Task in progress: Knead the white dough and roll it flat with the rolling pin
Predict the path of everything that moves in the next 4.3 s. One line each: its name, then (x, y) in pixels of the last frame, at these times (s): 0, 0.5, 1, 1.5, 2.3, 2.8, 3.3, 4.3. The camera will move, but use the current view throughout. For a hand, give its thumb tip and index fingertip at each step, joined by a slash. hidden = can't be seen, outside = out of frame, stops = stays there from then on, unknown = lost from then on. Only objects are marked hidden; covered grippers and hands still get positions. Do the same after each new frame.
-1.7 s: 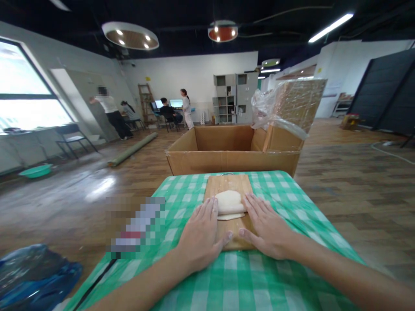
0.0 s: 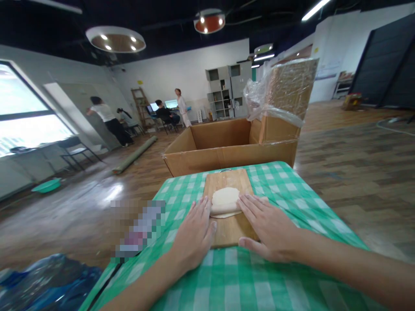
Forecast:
wooden rolling pin: (225, 208) (225, 198) (222, 193) (219, 210) (221, 205) (222, 204) (218, 217) (222, 195)
left hand: (214, 222)/(214, 202) (219, 200)/(216, 191) (217, 186)/(219, 183) (217, 218)/(212, 198) (213, 205)/(215, 196) (215, 208)/(214, 192) (215, 247)/(210, 208) (214, 193)/(215, 191)
right hand: (241, 245)/(239, 202) (234, 196)/(231, 191) (234, 192)/(234, 187) (234, 237)/(233, 201) (231, 213)/(231, 193) (231, 221)/(232, 196) (236, 269)/(233, 215) (231, 188)/(227, 186)

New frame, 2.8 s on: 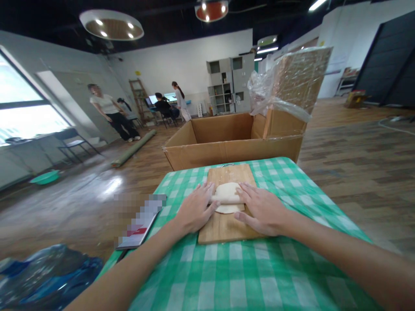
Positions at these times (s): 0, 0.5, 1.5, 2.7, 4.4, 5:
wooden rolling pin: (228, 199) (224, 212) (225, 190) (227, 220) (266, 206) (263, 211)
left hand: (218, 203)/(217, 187) (218, 241)/(213, 202) (217, 187)/(217, 186) (221, 262)/(217, 215) (224, 215)/(224, 217) (223, 200)/(223, 192)
right hand: (235, 216)/(236, 191) (242, 265)/(237, 210) (234, 183)/(230, 181) (252, 270)/(244, 218) (267, 203)/(269, 200) (233, 191)/(236, 197)

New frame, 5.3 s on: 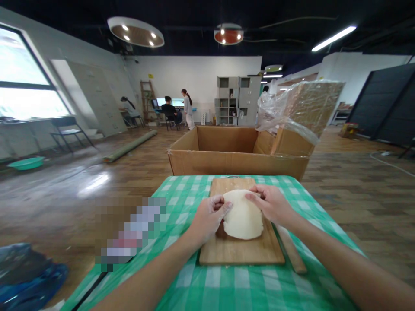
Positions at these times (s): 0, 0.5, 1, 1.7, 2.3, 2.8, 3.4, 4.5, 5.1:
wooden rolling pin: (285, 238) (285, 238) (285, 238) (277, 197) (242, 209) (246, 205) (242, 194) (246, 205) (241, 194)
left hand: (233, 204)/(231, 209) (241, 224)/(240, 205) (239, 224)/(237, 204) (241, 235)/(233, 201) (222, 198)/(222, 185) (238, 207)/(232, 193) (230, 186)/(232, 182) (233, 199)/(229, 187) (233, 183)/(231, 177)
right hand: (246, 194)/(247, 200) (242, 223)/(235, 204) (259, 215)/(259, 218) (271, 195)/(273, 199) (251, 215)/(248, 210) (255, 200)/(251, 195) (251, 186)/(249, 184) (251, 204)/(254, 192) (247, 187)/(253, 185)

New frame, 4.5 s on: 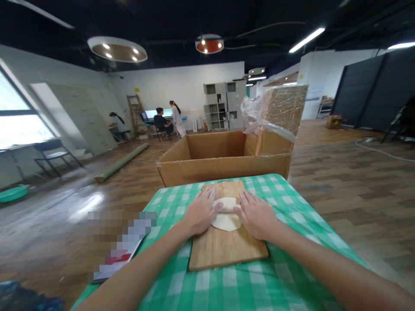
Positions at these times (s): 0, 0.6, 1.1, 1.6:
wooden rolling pin: (228, 207) (226, 198) (226, 195) (227, 193)
left hand: (220, 203)/(217, 192) (221, 188)/(220, 182) stops
right hand: (236, 206)/(240, 193) (233, 190)/(241, 187) (235, 190)/(235, 187) (235, 187)/(232, 184)

